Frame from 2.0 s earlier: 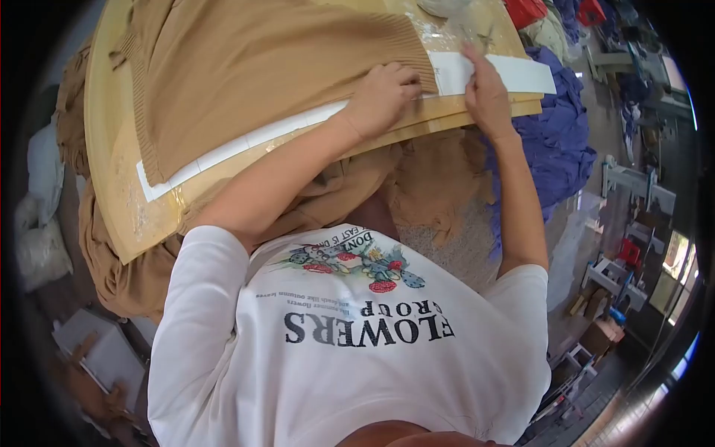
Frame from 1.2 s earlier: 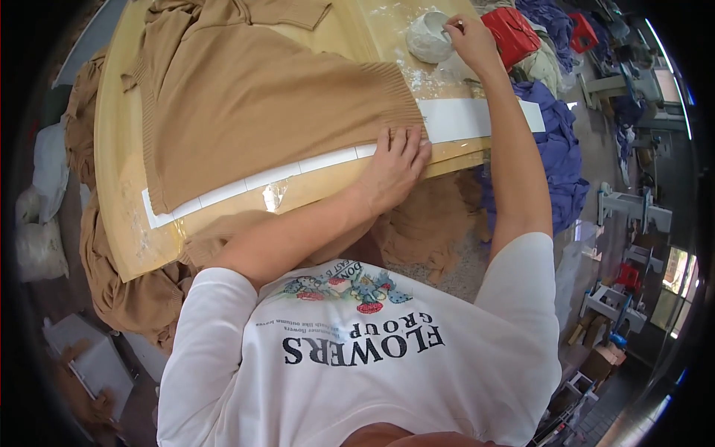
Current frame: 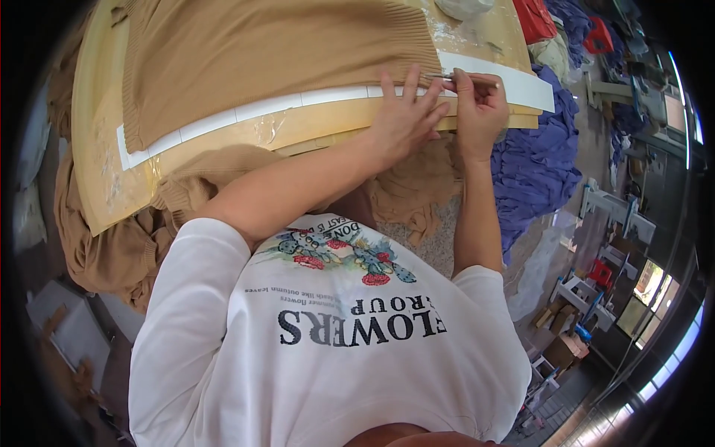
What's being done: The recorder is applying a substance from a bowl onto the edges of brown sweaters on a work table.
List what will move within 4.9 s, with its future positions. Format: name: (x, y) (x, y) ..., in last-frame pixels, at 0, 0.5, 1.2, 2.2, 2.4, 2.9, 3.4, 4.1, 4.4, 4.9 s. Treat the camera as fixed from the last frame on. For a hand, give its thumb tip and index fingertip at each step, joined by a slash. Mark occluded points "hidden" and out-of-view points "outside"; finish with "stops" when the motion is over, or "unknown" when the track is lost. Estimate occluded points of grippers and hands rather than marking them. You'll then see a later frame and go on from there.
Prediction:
brown knit sweater: (268, 42) (268, 42) (268, 42) (268, 42) (268, 42) (268, 42) (268, 42) (268, 42) (268, 42) (241, 2)
thin applicator brush: (460, 79) (397, 66) (277, 68) outside outside (356, 66) (291, 69) (187, 100) outside (482, 7)
right hand: (459, 77)/(464, 76) (388, 63)/(396, 60) (266, 71)/(272, 62) outside outside (360, 63)/(364, 55) (286, 73)/(289, 63) (182, 108)/(185, 99) outside (489, 19)/outside

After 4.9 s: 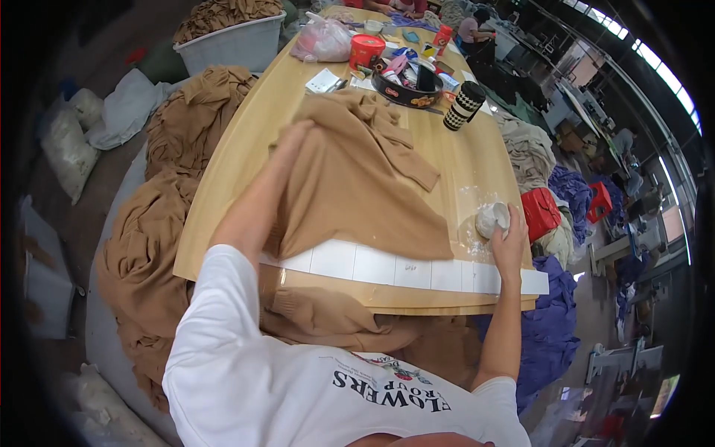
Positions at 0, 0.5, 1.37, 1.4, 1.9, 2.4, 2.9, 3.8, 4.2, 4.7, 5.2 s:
brown knit sweater: (352, 184) (137, 265) (153, 263) (153, 263) (153, 263) (153, 263) (153, 263) hidden hidden hidden hidden
brown knit sweater: (330, 318) (290, 317) (261, 329) (273, 333) (360, 325) (339, 305) (344, 301) (335, 291) (329, 291) stops
thin applicator brush: (499, 225) hidden hidden hidden hidden hidden hidden hidden (495, 209) (505, 217) (488, 274)
left hand: (309, 122)/(309, 123) (141, 294)/(145, 298) (130, 295)/(136, 267) (102, 305)/(108, 269) (304, 325)/(303, 311) (267, 268)/(267, 264) (270, 239)/(268, 239) (457, 294)/(463, 277) (457, 300)/(461, 280) (462, 305)/(467, 280) (461, 304)/(469, 282)
right hand: (502, 232)/(510, 207) (352, 331)/(335, 307) (417, 343)/(413, 334) (445, 348)/(442, 339) (525, 299)/(526, 292) (511, 278)/(511, 274) (472, 258)/(477, 259) (468, 270)/(477, 265) (489, 210)/(492, 205) (511, 210)/(508, 214) (494, 272)/(496, 270)

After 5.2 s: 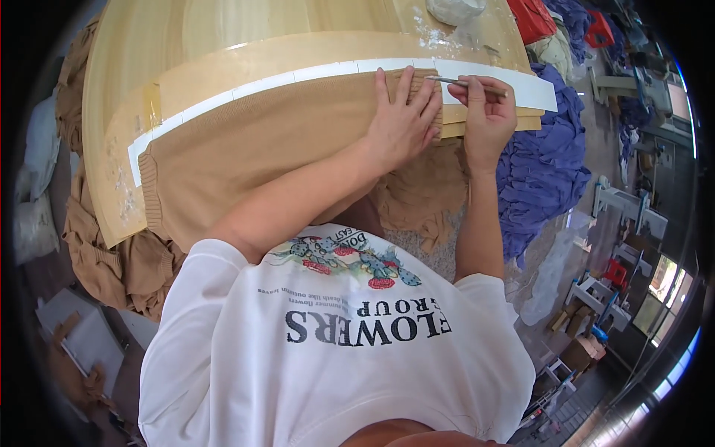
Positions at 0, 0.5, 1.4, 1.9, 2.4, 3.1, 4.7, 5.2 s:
brown knit sweater: (268, 145) (268, 145) (268, 145) (268, 145) (251, 138) (294, 35) outside (305, 11)
thin applicator brush: (465, 84) (428, 80) (258, 93) (190, 118) (291, 43) hidden hidden outside
left hand: (433, 129)/(438, 96) (435, 127)/(434, 93) (448, 124)/(447, 91) (451, 119)/(447, 89) (306, 165)/(295, 172) (195, 233)/(203, 235) unknown
right hand: (475, 82)/(477, 78) (429, 79)/(435, 74) (252, 92)/(259, 85) (188, 121)/(185, 115) (285, 83)/(266, 69) unknown

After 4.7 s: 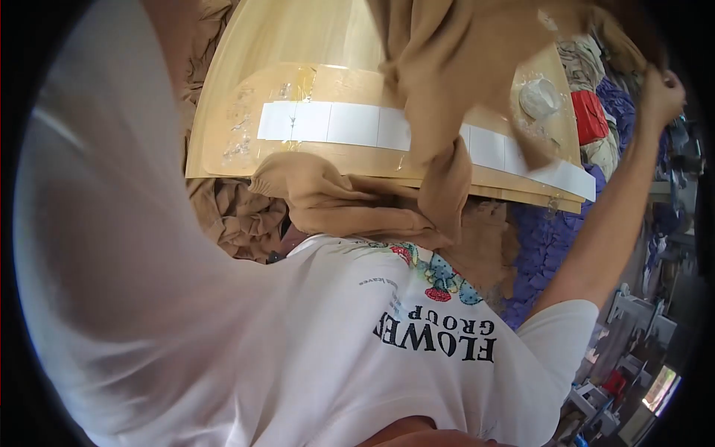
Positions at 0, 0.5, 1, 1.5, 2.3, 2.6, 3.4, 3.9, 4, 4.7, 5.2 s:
brown knit sweater: (458, 56) (447, 75) (548, 63) (391, 78) (389, 88) (393, 94) (400, 89) (393, 97) stops
thin applicator brush: hidden (558, 102) (602, 87) (530, 136) (528, 143) (529, 147) (581, 168) (563, 106) (559, 105) (567, 153) (536, 167)
right hand: (641, 67)/(651, 74) (531, 107)/(537, 104) (575, 89)/(577, 77) (516, 157)/(508, 138) (512, 166)/(504, 145) (514, 165)/(508, 147) (578, 174)/(585, 158) (567, 105)/(567, 102) (562, 98)/(562, 99) (574, 151)/(575, 152) (542, 163)/(544, 164)

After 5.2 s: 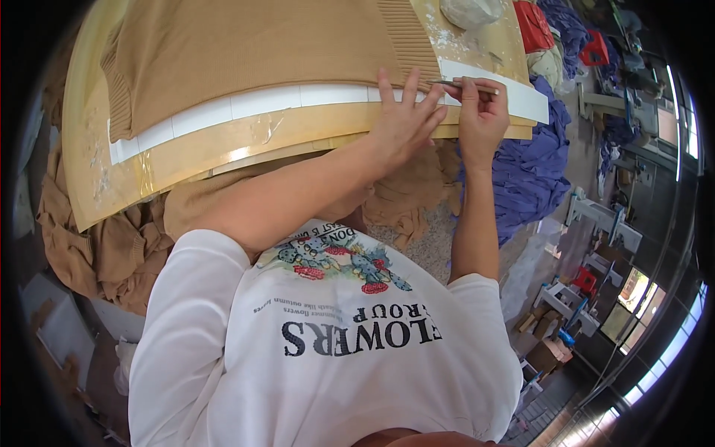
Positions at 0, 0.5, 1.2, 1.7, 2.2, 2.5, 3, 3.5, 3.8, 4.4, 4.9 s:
brown knit sweater: (263, 45) (263, 45) (263, 45) (263, 45) (263, 45) (263, 45) (263, 45) (263, 45) (263, 45) (258, 6) hidden
thin applicator brush: (464, 86) (400, 69) (282, 51) outside (496, 5) (522, 7) (336, 56) (205, 71) (184, 80) outside outside
left hand: (429, 140)/(444, 108) (382, 82)/(397, 64) (443, 133)/(454, 107) (417, 99)/(438, 80) (433, 145)/(445, 111) (437, 140)/(448, 108) (430, 115)/(442, 94) (449, 130)/(452, 108) (452, 128)/(454, 108) outside (54, 137)/(66, 126)
right hand: (472, 81)/(476, 82) (401, 68)/(407, 63) (271, 53)/(279, 44) outside (494, 1)/(493, 5) (530, 2)/(525, 5) (339, 54)/(344, 47) (199, 73)/(201, 62) (179, 81)/(183, 76) outside (346, 156)/(316, 102)

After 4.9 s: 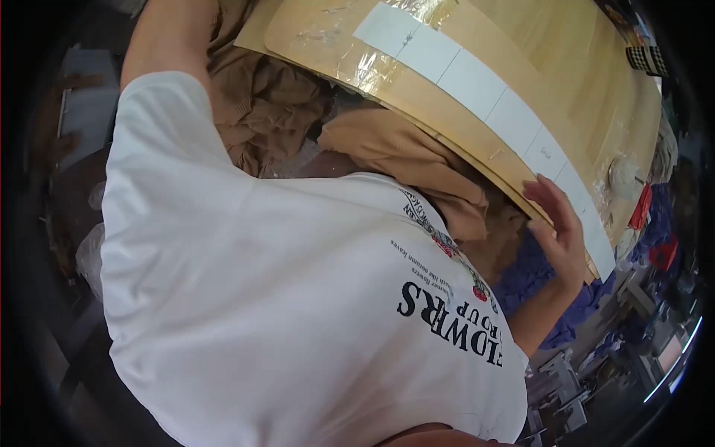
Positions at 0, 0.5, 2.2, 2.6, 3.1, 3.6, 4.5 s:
brown knit sweater: (402, 156) (389, 153) (472, 153) (482, 156) (474, 139) stops
thin applicator brush: (639, 180) (639, 180) (639, 180) (639, 180) (639, 180) (636, 199) (631, 241)
left hand: outside (335, 138)/(337, 134) (501, 98)/(510, 87) (549, 229)/(569, 214) stops
right hand: (531, 221)/(541, 177) (435, 219)/(434, 194) (566, 203)/(576, 200) (572, 213)/(582, 214) (626, 184)/(636, 187) (631, 188)/(627, 189) (633, 235)/(631, 229)

